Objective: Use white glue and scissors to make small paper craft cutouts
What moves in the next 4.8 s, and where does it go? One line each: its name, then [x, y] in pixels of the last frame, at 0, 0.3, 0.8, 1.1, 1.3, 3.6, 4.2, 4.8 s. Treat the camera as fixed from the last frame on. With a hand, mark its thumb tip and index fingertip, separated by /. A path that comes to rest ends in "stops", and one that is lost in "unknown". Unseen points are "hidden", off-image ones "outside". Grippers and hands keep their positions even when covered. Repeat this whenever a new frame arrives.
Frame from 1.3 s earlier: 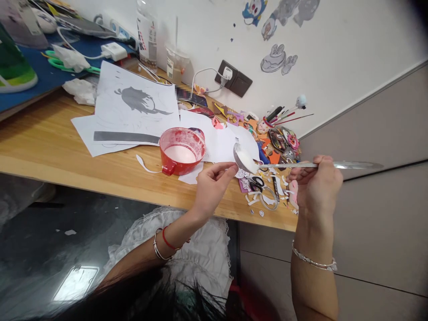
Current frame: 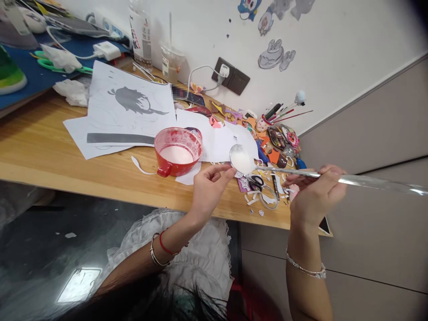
long metal ladle: [309, 174] [307, 174] [306, 175] [306, 176] [307, 181] [214, 142] stops
black-handled scissors: [255, 183] [255, 183] [255, 183] [255, 183] [255, 183] [254, 183] [236, 195] [233, 192]
red cup of white glue: [178, 151] [178, 151] [178, 151] [178, 151] [178, 151] hidden hidden [169, 145]
left hand: [236, 169]/[231, 168] [235, 171]/[231, 170] [234, 170]/[231, 172] [231, 172]/[229, 174] [226, 178]/[224, 180] unknown
right hand: [337, 166]/[321, 170] [335, 169]/[321, 172] [333, 168]/[319, 173] [334, 169]/[317, 173] [331, 178]/[319, 181] [258, 185]/[256, 182] [244, 193]/[243, 186] [240, 195]/[239, 186]

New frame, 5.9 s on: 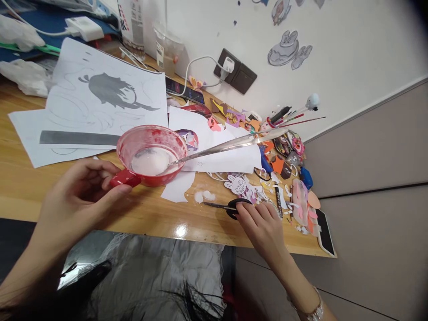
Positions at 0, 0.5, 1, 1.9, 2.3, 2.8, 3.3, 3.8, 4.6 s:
black-handled scissors: [228, 208] [226, 207] [226, 205] [245, 203] [227, 202] [225, 205] [227, 205] [225, 207] [227, 208]
right hand: [241, 212]/[237, 205] [240, 211]/[232, 206] [241, 210]/[235, 204] [247, 211]/[248, 206] [239, 206]/[236, 201] [234, 210]/[233, 202] [234, 209]/[236, 204] [231, 209]/[234, 204] [233, 213]/[236, 209]

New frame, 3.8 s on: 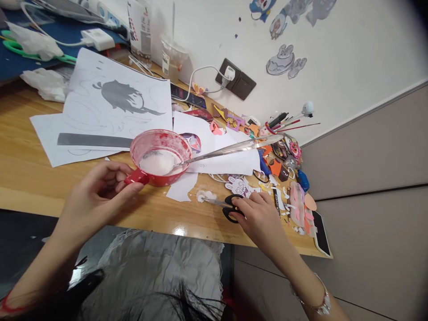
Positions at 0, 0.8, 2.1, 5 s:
black-handled scissors: [225, 206] [228, 208] [224, 214] [314, 218]
right hand: [231, 209]/[234, 204] [233, 212]/[236, 209] [232, 220]/[236, 217] [319, 224]/[322, 226]

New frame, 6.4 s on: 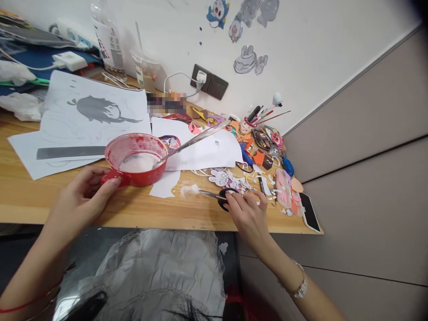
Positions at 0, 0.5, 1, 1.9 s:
black-handled scissors: [221, 197] [215, 190] [213, 198] [215, 196]
right hand: [230, 201]/[226, 194] [221, 193]/[220, 191] [221, 198]/[217, 195] [226, 198]/[220, 193]

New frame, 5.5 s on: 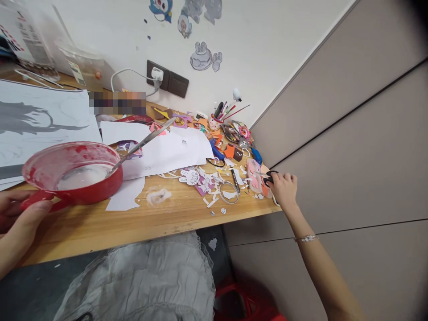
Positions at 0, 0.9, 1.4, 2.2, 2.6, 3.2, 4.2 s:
black-handled scissors: [267, 177] [243, 144] [240, 143] [197, 195] [201, 206] [199, 215] [202, 212]
small white paper cutout: hidden hidden hidden hidden [174, 213] [172, 217] [148, 209]
right hand: [269, 180]/[272, 175] [243, 149]/[243, 146] [239, 149]/[240, 143] [171, 206]/[188, 192] [174, 218]/[190, 201] [174, 219]/[189, 208] [210, 215]/[206, 208]

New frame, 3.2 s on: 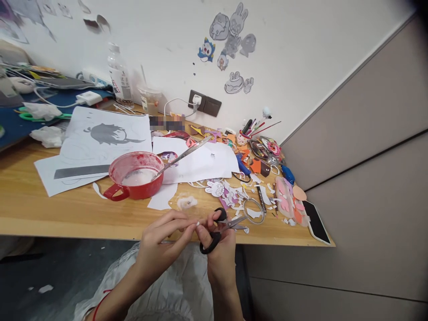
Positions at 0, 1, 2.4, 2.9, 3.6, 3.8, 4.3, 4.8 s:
black-handled scissors: [222, 226] [224, 225] [222, 232] [225, 236] [215, 218] [214, 217] [219, 219] [215, 219]
small white paper cutout: [198, 224] [179, 212] [174, 210] [175, 210] [192, 219] [192, 219] [193, 219] [194, 224]
left hand: [192, 225]/[198, 223] [176, 209]/[174, 217] [171, 208]/[170, 214] [172, 208]/[170, 215] [189, 216]/[190, 221] [190, 219]/[193, 222] [191, 221]/[192, 223] [193, 227]/[196, 228]
right hand: [199, 226]/[213, 219] [232, 231]/[228, 222] [232, 237]/[224, 228] [237, 241]/[229, 233] [196, 218]/[207, 215] [196, 217]/[206, 215] [200, 221]/[211, 216] [196, 223]/[208, 217]

